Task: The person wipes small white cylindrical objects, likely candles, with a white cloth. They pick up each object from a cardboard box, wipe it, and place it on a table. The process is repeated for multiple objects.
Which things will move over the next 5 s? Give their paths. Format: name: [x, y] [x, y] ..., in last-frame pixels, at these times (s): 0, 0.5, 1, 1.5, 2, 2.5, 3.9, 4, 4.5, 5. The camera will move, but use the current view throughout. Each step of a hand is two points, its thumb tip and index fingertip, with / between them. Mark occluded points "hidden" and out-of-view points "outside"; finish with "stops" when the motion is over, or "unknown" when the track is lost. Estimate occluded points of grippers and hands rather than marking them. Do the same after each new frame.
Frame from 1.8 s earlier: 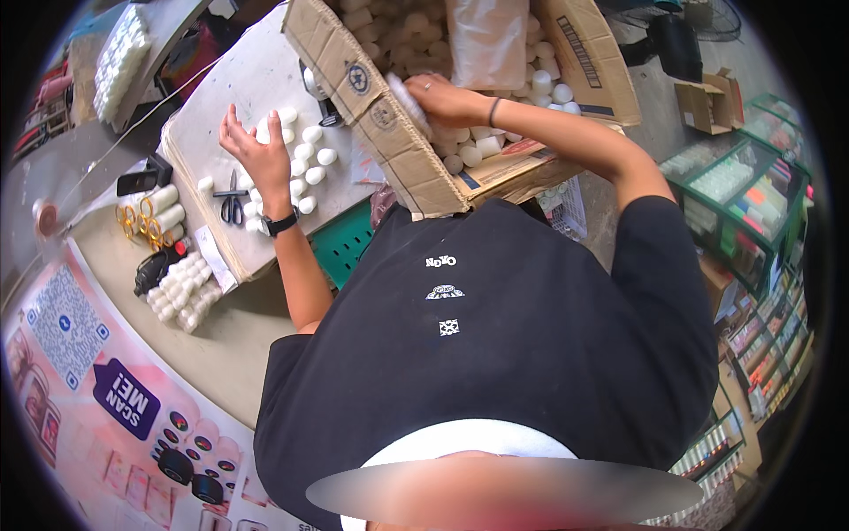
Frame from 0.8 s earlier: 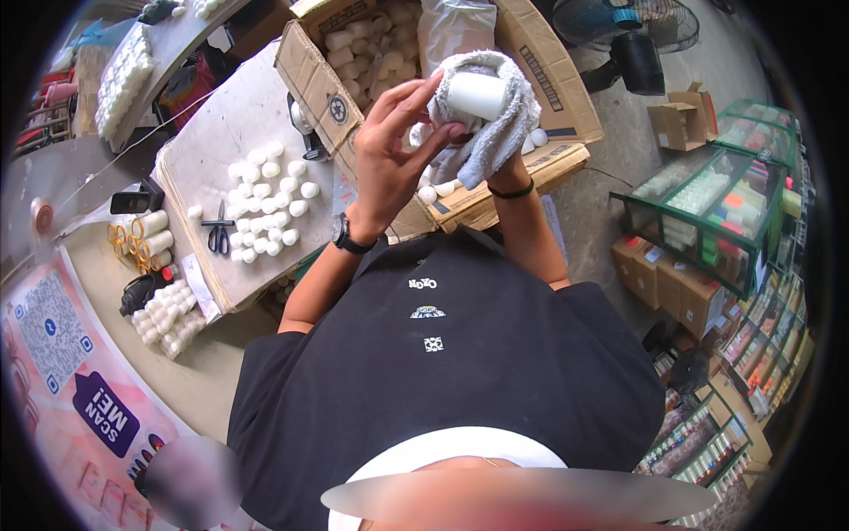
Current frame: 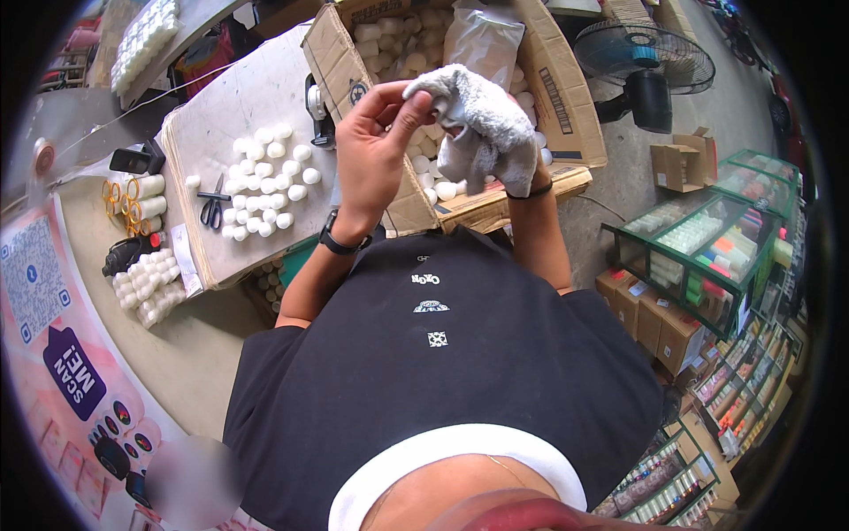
white terry cloth: [486, 125] [493, 126] [469, 120] [473, 117] [478, 112] [473, 125] [478, 127] [487, 141] [518, 117] [554, 133]
small white candle: [480, 101] [477, 110] hidden hidden hidden [450, 121] [257, 131] hidden hidden hidden
left hand: [424, 104]/[426, 89] [426, 105]/[433, 98] [448, 93]/[450, 82] [446, 99]/[448, 94] [459, 145]/[465, 114] [451, 145]/[465, 106] [267, 133]/[259, 128] [260, 127]/[244, 118] [425, 81]/[422, 79] [442, 181]/[451, 174]
right hand: [462, 113]/[439, 103] [500, 94]/[472, 84] [479, 98]/[452, 87] [479, 92]/[459, 84] [467, 110]/[461, 103] [479, 103]/[465, 95] [485, 146]/[466, 117] [506, 154]/[484, 123] [541, 106]/[525, 81] [584, 137]/[557, 98]

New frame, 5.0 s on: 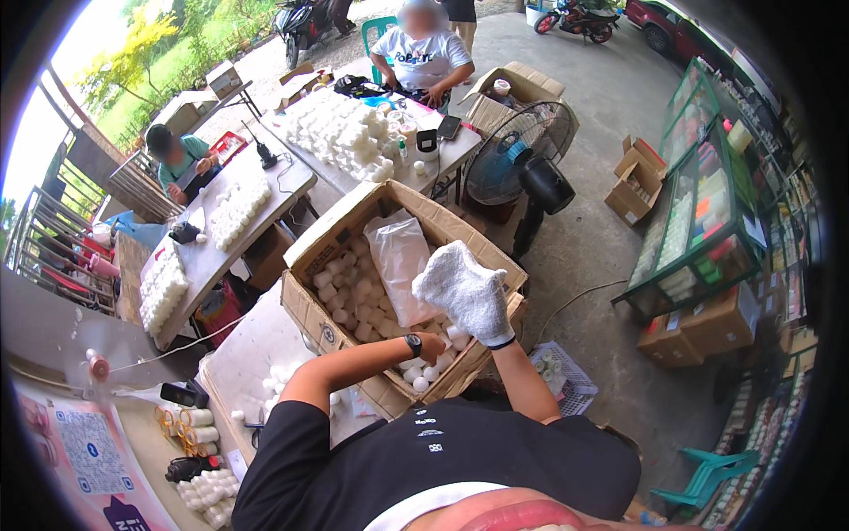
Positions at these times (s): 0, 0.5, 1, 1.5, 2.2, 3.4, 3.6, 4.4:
white terry cloth: [463, 291] [466, 300] [471, 301] [474, 296] [431, 303] [419, 332] [423, 330] [426, 326]
left hand: [432, 366]/[439, 357] [430, 377]/[432, 368] [435, 382]/[432, 377] [442, 353]/[435, 354] [409, 329]/[391, 306] [404, 337]/[399, 311] [395, 333]/[403, 316] [401, 342]/[415, 328]
right hand: [482, 278]/[454, 263] [492, 276]/[447, 266] [494, 278]/[455, 273] [494, 263]/[456, 264] [425, 285]/[394, 275] [392, 333]/[392, 304] [401, 328]/[397, 306] [396, 329]/[386, 306]

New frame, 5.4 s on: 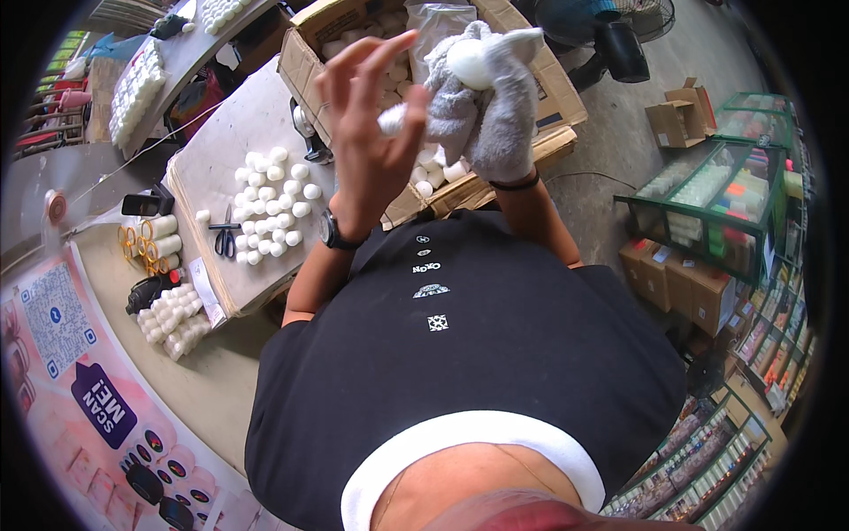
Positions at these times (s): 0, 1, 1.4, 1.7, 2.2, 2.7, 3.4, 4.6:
white terry cloth: [494, 104] [464, 110] [474, 105] [455, 122] [428, 104] [464, 99] [508, 104] [506, 129]
small white candle: [470, 62] [428, 102] [421, 96] [410, 106] [280, 95] [258, 122] hidden hidden
left hand: [421, 93]/[410, 45] [405, 74]/[414, 116] [385, 89]/[424, 90] [383, 94]/[406, 96] [245, 91]/[286, 82] [260, 119]/[247, 117] [401, 80]/[398, 75] [461, 116]/[475, 73]
right hand: [477, 62]/[451, 45] [422, 106]/[434, 82] [484, 47]/[455, 61] [420, 119]/[428, 92] [423, 68]/[394, 73] [433, 102]/[422, 71] [471, 101]/[479, 84] [470, 124]/[467, 89]

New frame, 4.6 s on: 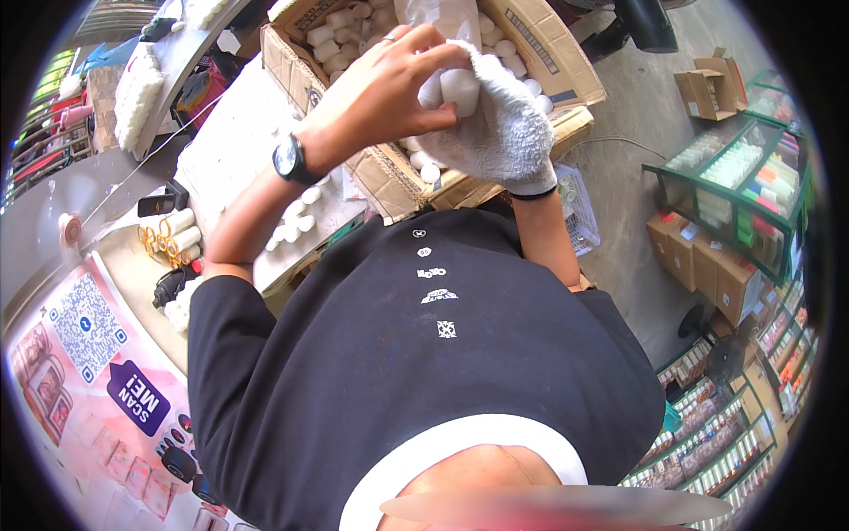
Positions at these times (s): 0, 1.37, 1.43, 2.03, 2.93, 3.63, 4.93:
white terry cloth: [501, 125] [468, 130] [466, 132] [455, 132] [473, 110] [455, 108] [447, 92]
small white candle: [459, 92] hidden hidden hidden [419, 99] [415, 120] [293, 134]
left hand: [450, 110]/[462, 60] [432, 144]/[412, 114] [428, 140]/[410, 117] [411, 138]/[417, 110] [427, 123]/[412, 74] [443, 131]/[421, 94] [298, 132]/[287, 121]
right hand: [459, 121]/[454, 79] [426, 110]/[436, 80] [428, 109]/[436, 80] [405, 113]/[409, 70] [442, 83]/[432, 56] [430, 84]/[418, 64] [427, 91]/[416, 70]

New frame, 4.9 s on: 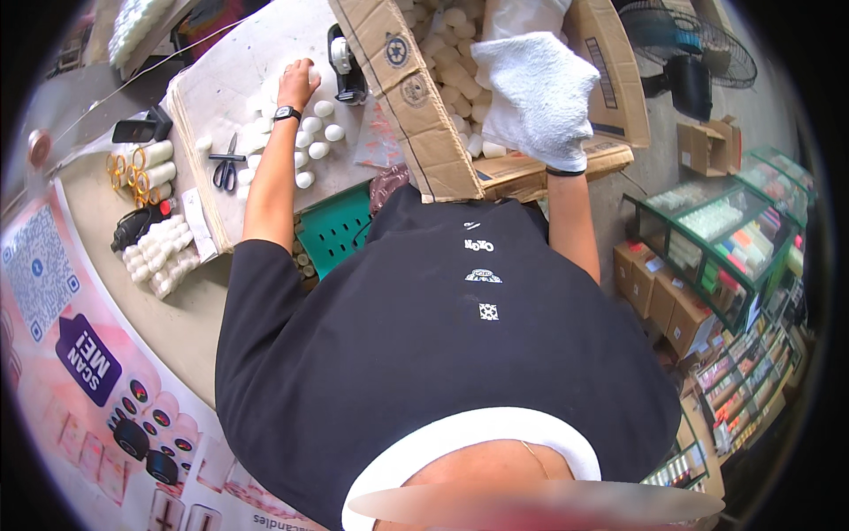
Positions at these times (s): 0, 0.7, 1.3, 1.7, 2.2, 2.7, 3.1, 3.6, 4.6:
white terry cloth: [539, 96] [613, 106] [618, 144] [600, 149] [579, 143] [577, 136] [584, 140] [568, 128] [563, 126]
small white candle: hidden [532, 127] [529, 128] [571, 108] [554, 92] [567, 117] [569, 128] hidden hidden
left hand: [319, 79]/[310, 64] [502, 140]/[508, 142] [482, 139]/[500, 136] [559, 129]/[565, 88] [490, 92]/[503, 96] [495, 108]/[517, 117] [517, 150]/[548, 129] [547, 103]/[563, 87] [539, 122]/[587, 107]
right hand: [518, 87]/[517, 63] [581, 75]/[588, 57] [607, 110]/[618, 92] [581, 124]/[588, 95] [590, 108]/[551, 79] [545, 124]/[579, 96] [556, 121]/[557, 87] [580, 101]/[566, 73] [533, 96]/[533, 61]

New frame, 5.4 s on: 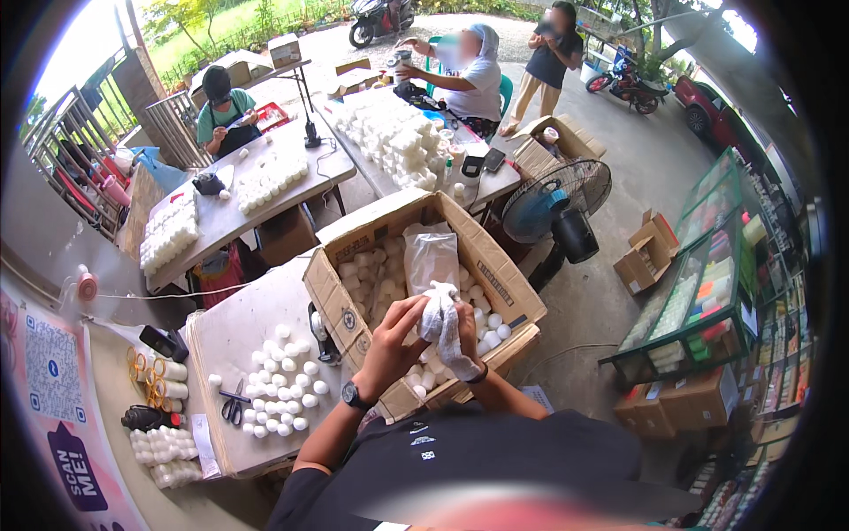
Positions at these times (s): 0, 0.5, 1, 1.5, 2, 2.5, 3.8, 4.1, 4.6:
white terry cloth: [448, 327] [446, 314] [456, 315] [438, 327] [438, 323] [442, 330] [469, 321] [481, 326] [493, 326]
small white candle: hidden [440, 292] [419, 289] [415, 314] [385, 306] [266, 323] hidden hidden hidden
left hand: [432, 334]/[432, 301] [423, 320]/[417, 301] [424, 309]/[413, 276] [413, 327]/[411, 299] [385, 325]/[380, 295] [273, 322]/[258, 317] [389, 293]/[390, 288] [367, 321]/[375, 318] [367, 333]/[389, 328]
right hand: [454, 298]/[432, 311] [463, 277]/[437, 276] [440, 290]/[429, 276] [431, 286]/[425, 284] [410, 330]/[418, 286] [417, 336]/[413, 325] [472, 299]/[460, 283] [483, 305]/[473, 290] [464, 325]/[470, 306]

